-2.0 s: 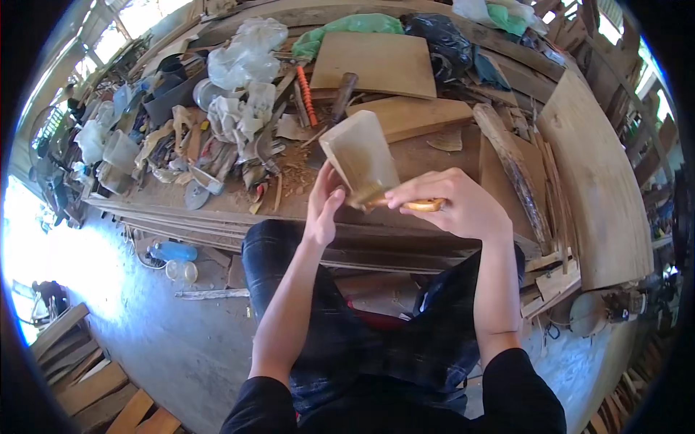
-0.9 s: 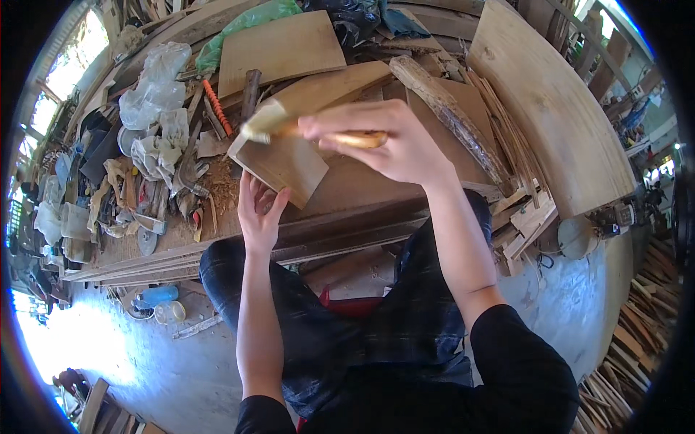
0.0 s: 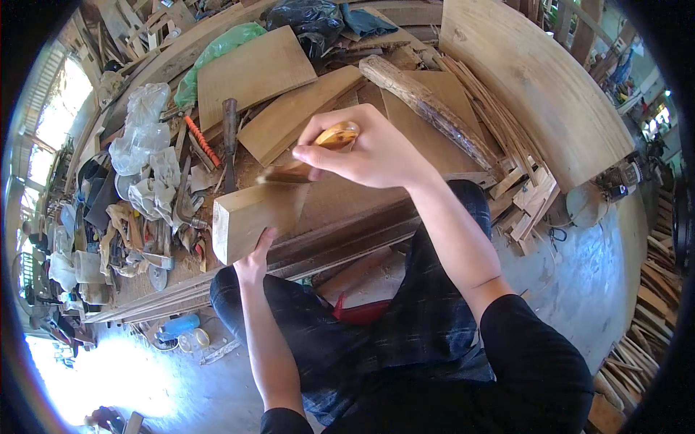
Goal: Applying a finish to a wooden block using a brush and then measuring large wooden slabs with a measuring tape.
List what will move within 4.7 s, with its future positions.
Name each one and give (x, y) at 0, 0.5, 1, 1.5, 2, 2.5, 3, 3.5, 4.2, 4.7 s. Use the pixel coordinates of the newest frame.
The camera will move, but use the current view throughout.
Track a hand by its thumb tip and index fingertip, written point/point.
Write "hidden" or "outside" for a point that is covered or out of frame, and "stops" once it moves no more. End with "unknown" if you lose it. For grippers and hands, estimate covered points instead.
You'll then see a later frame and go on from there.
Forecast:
paintbrush with orange wooden handle: (304, 164) (298, 169) (297, 170) (284, 182) (271, 190) (278, 186) (288, 193) (294, 174) (291, 188) (263, 168)
left hand: (271, 229)/(258, 218) (267, 227)/(253, 213) (268, 224)/(255, 212) (275, 222)/(261, 211) (281, 222)/(270, 211) (280, 224)/(266, 208) (283, 223)/(267, 206) (286, 222)/(273, 209) (285, 221)/(273, 208) (278, 224)/(264, 211)
right hand: (303, 159)/(305, 160) (304, 161)/(303, 166) (300, 165)/(300, 168) (298, 174)/(294, 181) (296, 154)/(291, 176) (282, 157)/(291, 174) (288, 139)/(294, 178) (327, 108)/(311, 141) (313, 153)/(311, 174) (294, 143)/(285, 155)

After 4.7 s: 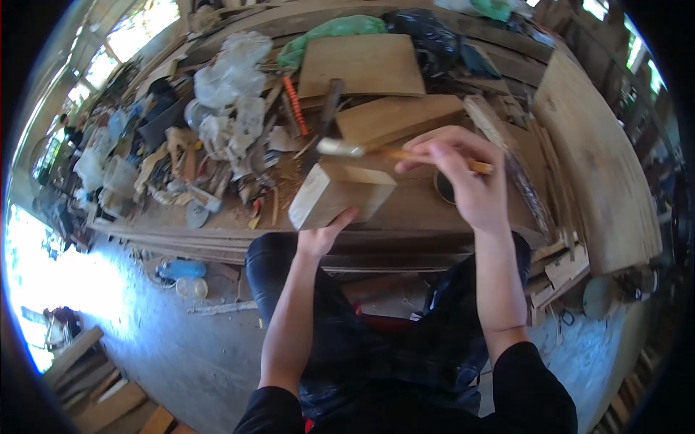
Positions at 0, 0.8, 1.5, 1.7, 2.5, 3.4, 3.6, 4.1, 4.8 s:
paintbrush with orange wooden handle: (396, 155) (407, 170) (407, 144) (413, 169) (427, 161) (413, 142) (409, 168) (416, 161) (415, 163)
right hand: (435, 146)/(419, 152) (430, 153)/(424, 166) (440, 131)/(426, 143) (440, 149)/(427, 164) (461, 121)/(443, 154) (470, 119)/(437, 137) (438, 147)/(431, 160) (446, 140)/(433, 155) (452, 135)/(437, 155)

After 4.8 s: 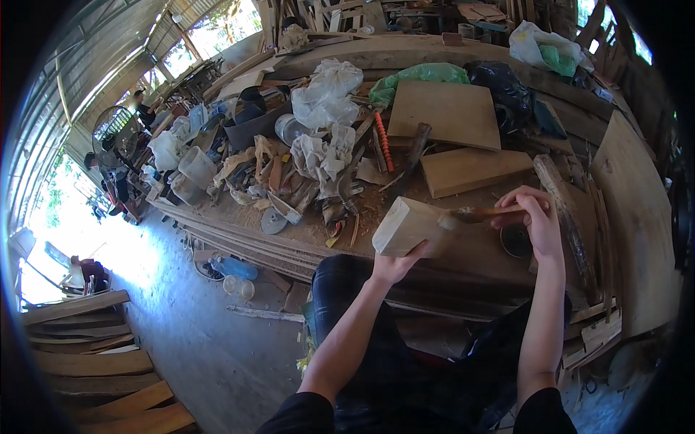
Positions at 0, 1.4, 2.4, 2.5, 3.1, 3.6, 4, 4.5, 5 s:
small wooden block: (413, 228) (424, 226) (446, 213) (443, 214) (468, 201) (462, 217) (452, 213) (463, 213) (461, 208)
paintbrush with orange wooden handle: (486, 215) (491, 219) (504, 211) (501, 213) (508, 202) (503, 206) (498, 197) (512, 203) (492, 217)
left hand: (424, 247)/(420, 233) (414, 230)/(400, 200) (438, 221)/(427, 200) (434, 223)/(425, 202) (463, 216)/(452, 193) (462, 218)/(445, 196) (453, 216)/(434, 207) (461, 217)/(438, 200) (460, 217)/(436, 195)
right hand: (521, 193)/(505, 210) (511, 201)/(503, 212) (524, 198)/(514, 209) (523, 201)/(513, 213) (538, 184)/(527, 196) (528, 207)/(521, 209) (501, 219)/(499, 213) (519, 217)/(521, 215) (512, 224)/(513, 221)

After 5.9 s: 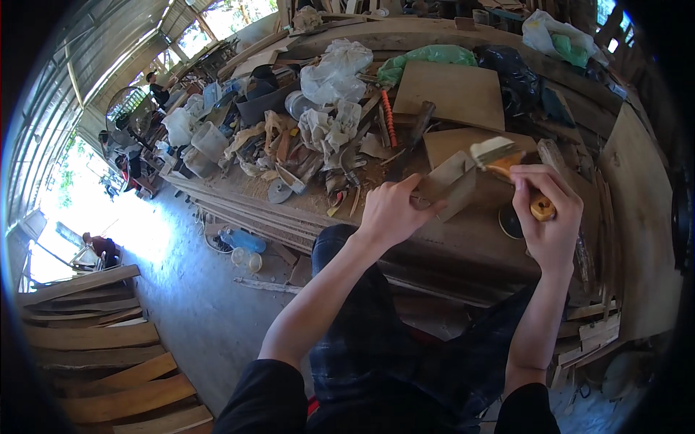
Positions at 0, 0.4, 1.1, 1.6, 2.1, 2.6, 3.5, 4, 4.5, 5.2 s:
small wooden block: (447, 187) (426, 201) (382, 205) (402, 204) (415, 203) (391, 214) (419, 206) (412, 205) (389, 213) (409, 205)
paintbrush with orange wooden handle: (510, 169) (472, 187) (459, 199) (466, 198) (468, 204) (462, 200) (491, 192) (478, 204) (473, 208) (490, 186)
left hand: (442, 206)/(419, 187) (419, 224)/(396, 204) (390, 221)/(378, 205) (394, 224)/(380, 207) (410, 226)/(389, 206) (410, 229)/(391, 204) (403, 228)/(381, 219) (411, 223)/(392, 210) (402, 226)/(391, 210) (395, 230)/(374, 223)
right hand: (520, 182)/(518, 176) (504, 181)/(494, 188) (490, 204)/(479, 205) (493, 202)/(487, 203) (485, 210)/(484, 209) (503, 192)/(494, 191) (491, 194)/(492, 189) (490, 210)/(482, 206) (498, 207)/(489, 207) (494, 195)/(494, 195)

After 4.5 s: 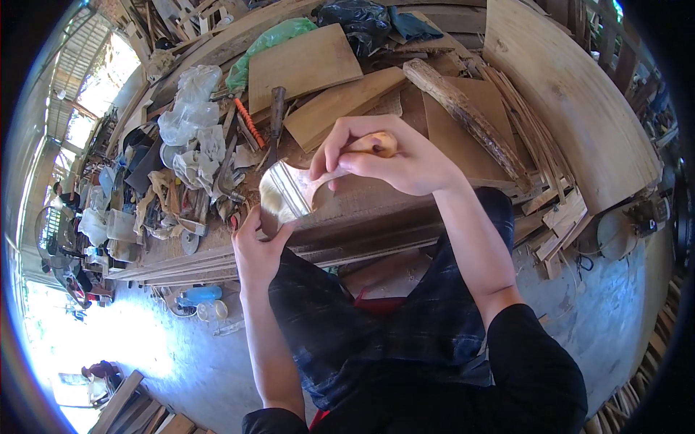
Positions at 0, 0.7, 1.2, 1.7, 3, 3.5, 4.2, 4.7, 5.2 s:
small wooden block: (271, 217) (289, 198) (280, 216) (300, 194) (288, 193) (303, 186) (289, 193) (312, 191) (302, 197)
paintbrush with orange wooden handle: (315, 180) (346, 141) (309, 191) (347, 158) (319, 163) (345, 148) (340, 147) (329, 157) (326, 144)
left hand: (289, 222)/(272, 213) (287, 228)/(267, 231) (297, 224)/(272, 207) (300, 222)/(273, 216) (302, 204)/(275, 198) (302, 206)/(275, 202) (275, 214)/(253, 193) (290, 198)/(262, 151) (303, 208)/(269, 156)
right hand: (343, 164)/(333, 169) (355, 147)/(356, 147) (349, 172)/(340, 177) (355, 148)/(355, 153) (352, 149)/(347, 156) (354, 138)/(354, 146) (351, 118)/(343, 127) (350, 147)/(332, 146) (352, 122)/(341, 122)

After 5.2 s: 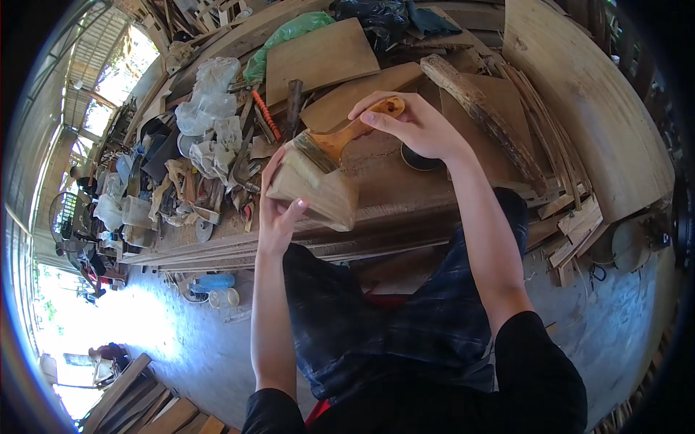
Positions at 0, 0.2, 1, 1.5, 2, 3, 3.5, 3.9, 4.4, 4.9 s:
small wooden block: (315, 190) (307, 187) (316, 187) (312, 187) (307, 191) (316, 178) (315, 179) (310, 170) (316, 178) (312, 176)
paintbrush with orange wooden handle: (339, 139) (340, 127) (364, 132) (353, 125) (354, 151) (346, 137) (344, 137) (339, 180) (357, 134) (359, 153)
left hand: (315, 201)/(283, 149) (308, 190)/(272, 153) (319, 190)/(299, 146) (316, 188)/(298, 146) (312, 188)/(292, 146) (299, 157)/(291, 141) (292, 156)/(289, 137) (269, 160)/(290, 137) (276, 162)/(290, 135) (293, 153)/(290, 137)
right hand: (365, 118)/(354, 118) (360, 121)/(352, 117) (399, 114)/(388, 114) (391, 109)/(379, 108) (393, 123)/(378, 121) (372, 126)/(366, 123) (372, 127)/(364, 125) (366, 149)/(357, 152) (375, 123)/(370, 121) (378, 136)/(374, 139)

